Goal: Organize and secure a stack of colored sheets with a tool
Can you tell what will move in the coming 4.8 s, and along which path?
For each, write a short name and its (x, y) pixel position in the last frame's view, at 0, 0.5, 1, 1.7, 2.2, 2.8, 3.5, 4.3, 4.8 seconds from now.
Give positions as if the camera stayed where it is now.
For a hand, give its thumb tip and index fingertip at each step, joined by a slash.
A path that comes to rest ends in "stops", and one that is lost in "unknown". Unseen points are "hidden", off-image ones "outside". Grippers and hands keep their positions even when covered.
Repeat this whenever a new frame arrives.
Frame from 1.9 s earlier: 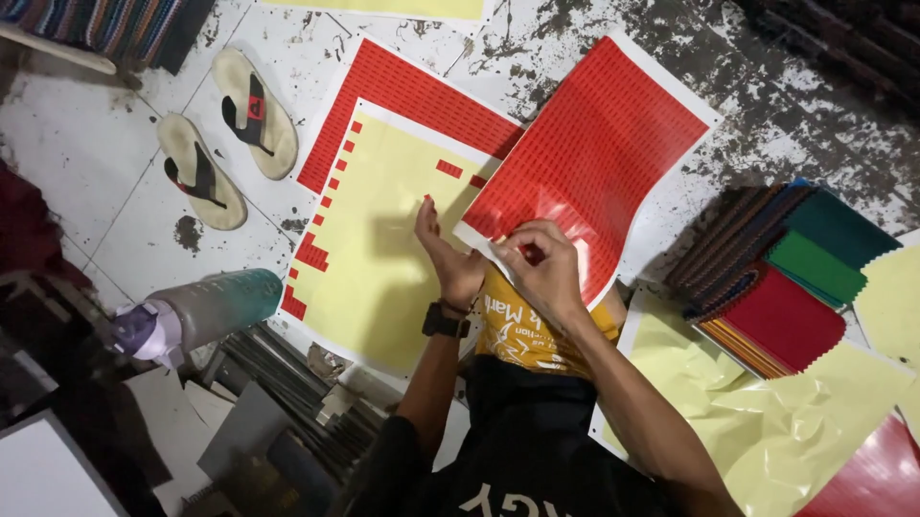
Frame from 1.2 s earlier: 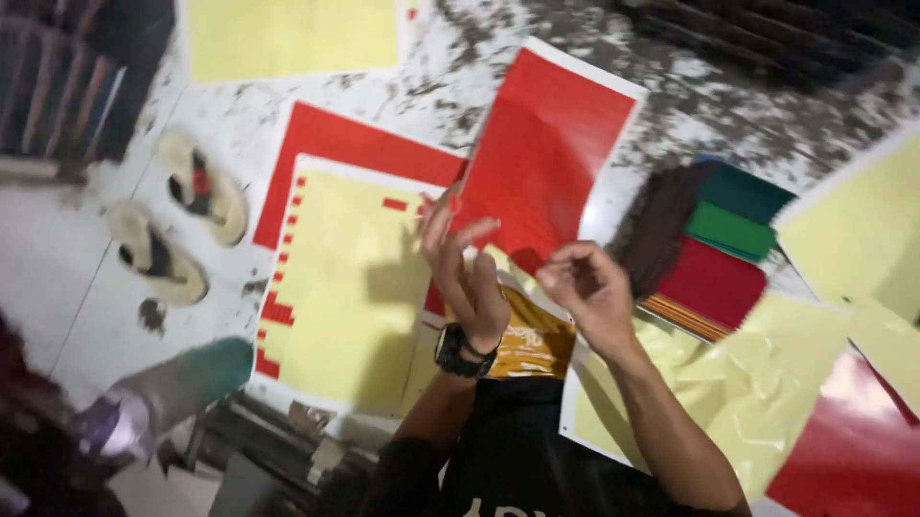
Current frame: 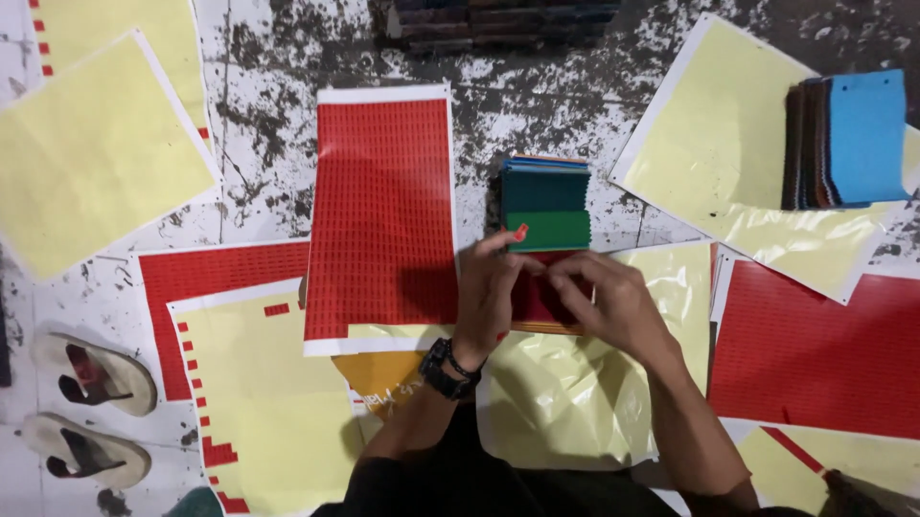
small red sticker: hidden (540, 241) (521, 181) hidden hidden hidden hidden hidden hidden
small red sticker: hidden hidden hidden hidden (480, 176) (519, 204) hidden hidden hidden
small red sticker: hidden hidden hidden hidden hidden hidden hidden (491, 198) (520, 203)
small red sticker: (502, 336) hidden hidden hidden hidden hidden hidden (472, 253) hidden
left hand: (516, 258)/(533, 251) (516, 242)/(515, 211) (485, 207)/(500, 197) (502, 194)/(516, 185) (477, 202)/(486, 165) (502, 221)/(523, 185) (495, 194)/(514, 183) (476, 207)/(491, 182) (496, 216)/(513, 181)
right hand: (552, 281)/(550, 274) (547, 251)/(546, 245) (530, 190)/(527, 187) (546, 187)/(545, 156) (545, 205)/(550, 205) (532, 210)/(531, 202) (524, 190)/(524, 186) (546, 262)/(544, 248) (529, 204)/(530, 199)

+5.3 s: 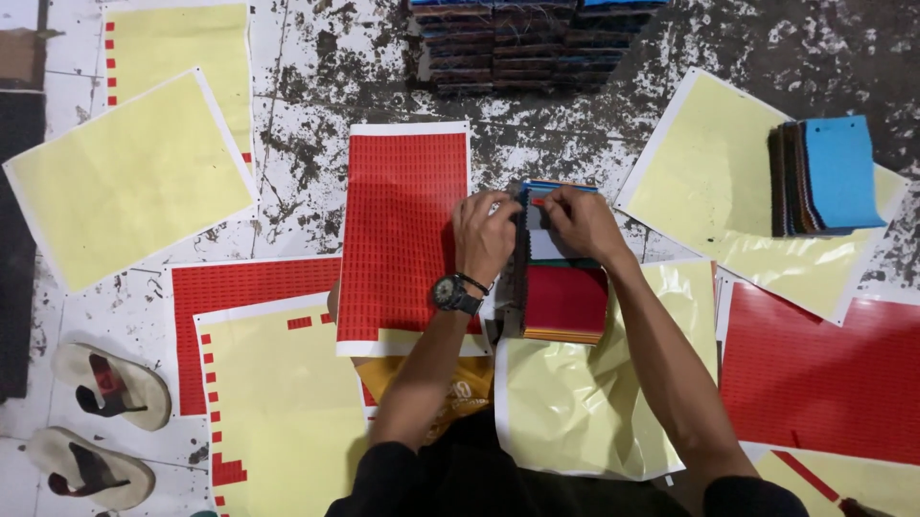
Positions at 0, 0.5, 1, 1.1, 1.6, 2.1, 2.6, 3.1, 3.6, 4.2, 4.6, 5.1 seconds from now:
small red sticker: hidden hidden hidden hidden (545, 220) (538, 221) (540, 201) (541, 200) hidden hidden hidden hidden
small red sticker: hidden hidden hidden hidden (501, 266) (509, 271) (510, 262) (511, 253) (511, 244) (526, 251) hidden hidden
left hand: (505, 221)/(517, 208) (522, 211)/(536, 207) (500, 217)/(518, 202) (500, 217)/(516, 197) (530, 228)/(539, 198) (533, 237)/(547, 197) (512, 222)/(527, 213) (517, 219)/(532, 205) (535, 194)/(545, 179) (562, 206)/(558, 187) (510, 202)/(514, 194) (521, 212)/(536, 205)
right hand: (547, 206)/(546, 205) (562, 212)/(557, 186) (564, 202)/(570, 208) (569, 225)/(572, 220) (549, 229)/(544, 222) (545, 228)/(544, 225) (547, 209)/(547, 206) (557, 203)/(560, 198) (547, 250)/(541, 234) (542, 239)/(539, 237) (555, 214)/(552, 213) (546, 208)/(546, 209)

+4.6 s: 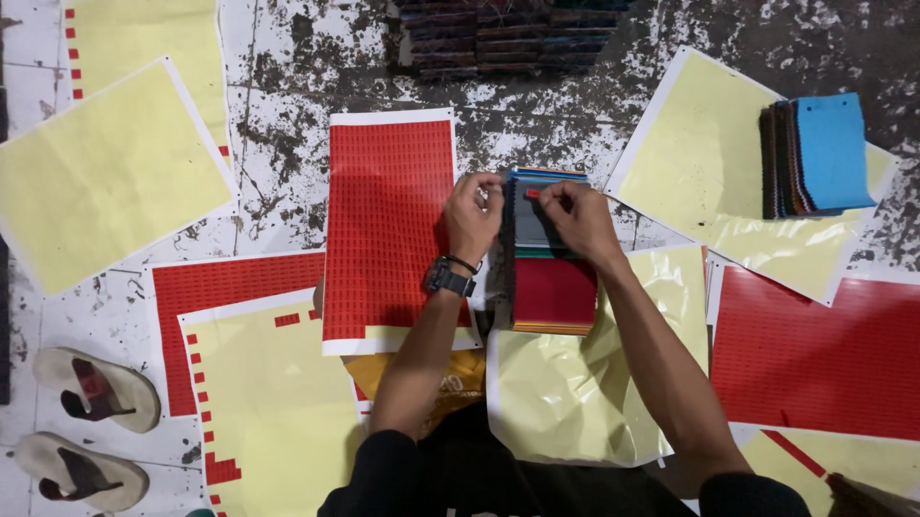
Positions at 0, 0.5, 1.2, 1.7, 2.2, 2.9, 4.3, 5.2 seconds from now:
small red sticker: hidden hidden (488, 236) (524, 224) (530, 194) hidden hidden hidden
left hand: (495, 191)/(499, 182) (508, 200)/(522, 193) (491, 190)/(503, 179) (524, 170)/(539, 164) (498, 182)/(504, 164) (518, 192)/(506, 168) (520, 220)/(520, 200) (542, 275)/(511, 258)
right hand: (542, 202)/(539, 200) (533, 195)/(533, 196) (554, 223)/(560, 212) (533, 232)/(530, 230) (541, 198)/(539, 197) (553, 192)/(554, 189) (559, 264)/(547, 218) (562, 247)/(547, 207)

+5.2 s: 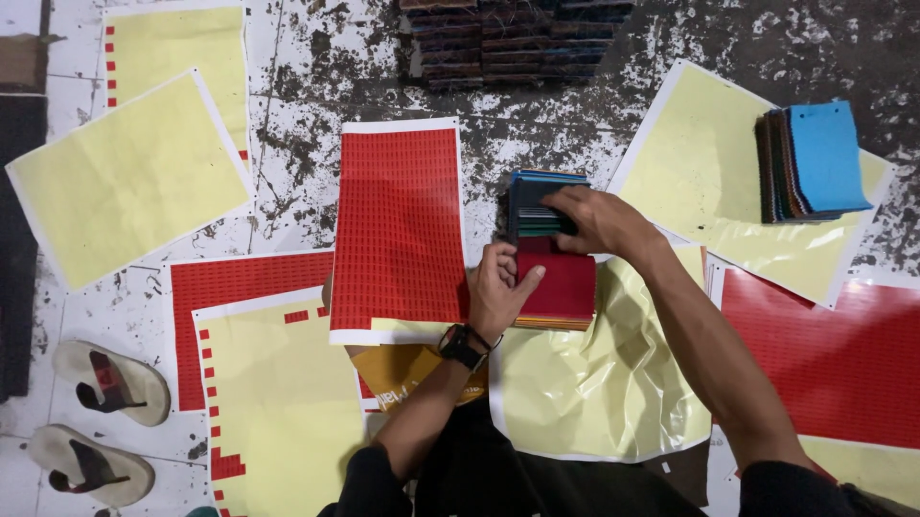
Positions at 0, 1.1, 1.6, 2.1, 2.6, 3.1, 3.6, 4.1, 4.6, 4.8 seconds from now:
red sticker sheet: (398, 230) (398, 230) (385, 228) (386, 226) (380, 228) (376, 230) (365, 231) (367, 231) (361, 234) (361, 235)
left hand: (540, 268)/(511, 254) (529, 272)/(511, 254) (331, 328)/(314, 328) (341, 334)/(334, 327) (346, 333)/(343, 333) (338, 340)/(304, 329) (355, 343)/(299, 334) (336, 340)/(269, 335) (339, 344)/(259, 345) (318, 347)/(258, 345)
right hand: (561, 245)/(547, 207) (545, 238)/(543, 233) (374, 323)/(365, 306) (364, 335)/(365, 324) (372, 329)/(353, 311) (355, 340)/(352, 316) (366, 346)/(360, 332) (350, 338)/(347, 313) (364, 340)/(358, 324) (365, 328)/(347, 313)

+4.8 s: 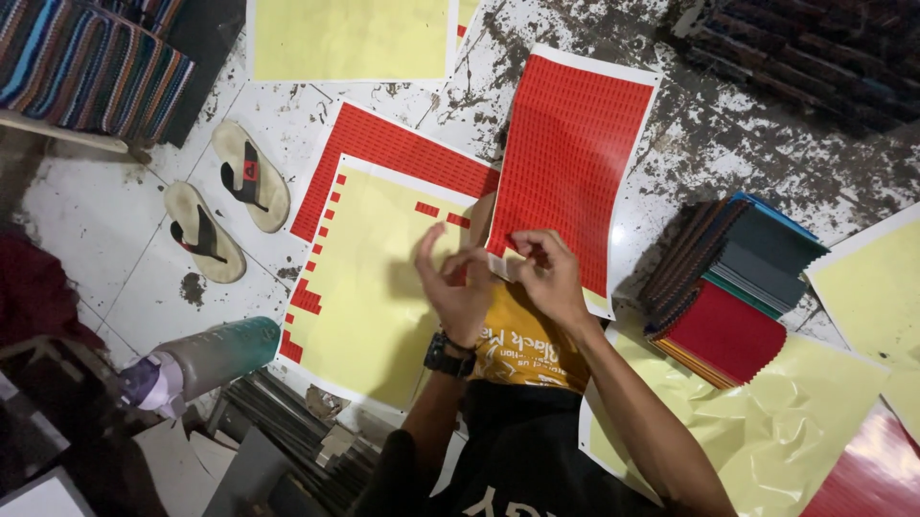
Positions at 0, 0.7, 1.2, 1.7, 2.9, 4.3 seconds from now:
left hand: (481, 256)/(433, 223) (487, 237)/(426, 212) (435, 242)/(404, 221) (442, 253)/(432, 221) (423, 261)/(438, 224) (732, 276)/(739, 304)
right hand: (520, 261)/(513, 239) (499, 260)/(500, 258) (479, 276)/(493, 248) (493, 262)/(498, 248) (487, 262)/(491, 250) (743, 320)/(742, 310)

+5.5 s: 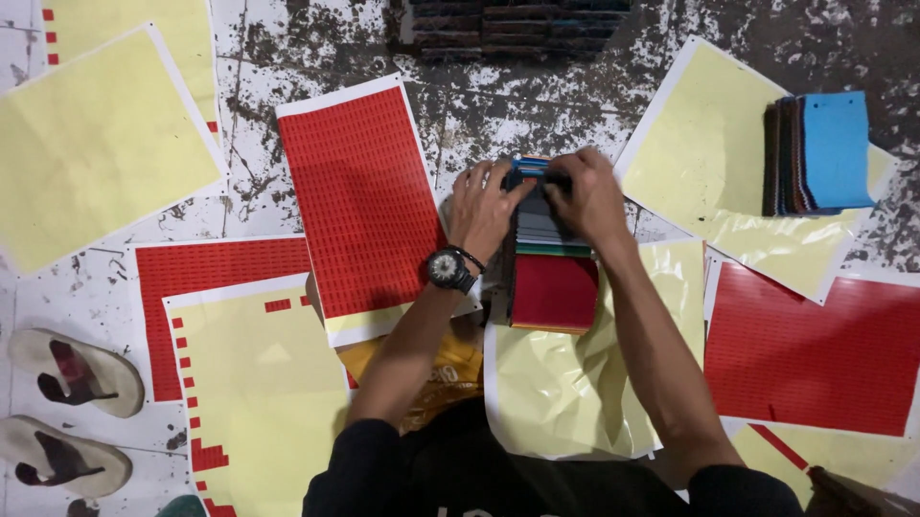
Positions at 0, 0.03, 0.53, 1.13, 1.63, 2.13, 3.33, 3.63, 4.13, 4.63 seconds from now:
small red sticker: hidden hidden hidden hidden hidden (524, 196) (525, 179) stops
left hand: (502, 189)/(528, 184) (502, 188)/(527, 184) (506, 200)/(520, 183) (513, 219)/(525, 179) (514, 215)/(521, 192) (505, 209)/(503, 163) (506, 200)/(525, 185) (525, 235)/(500, 214) (532, 297)/(505, 289) (536, 292)/(508, 272)
right hand: (550, 191)/(549, 174) (556, 190)/(554, 167) (560, 172)/(560, 171) (565, 232)/(567, 221) (538, 202)/(529, 191) (535, 201)/(534, 196) (542, 188)/(539, 174) (539, 184)/(540, 175) stops

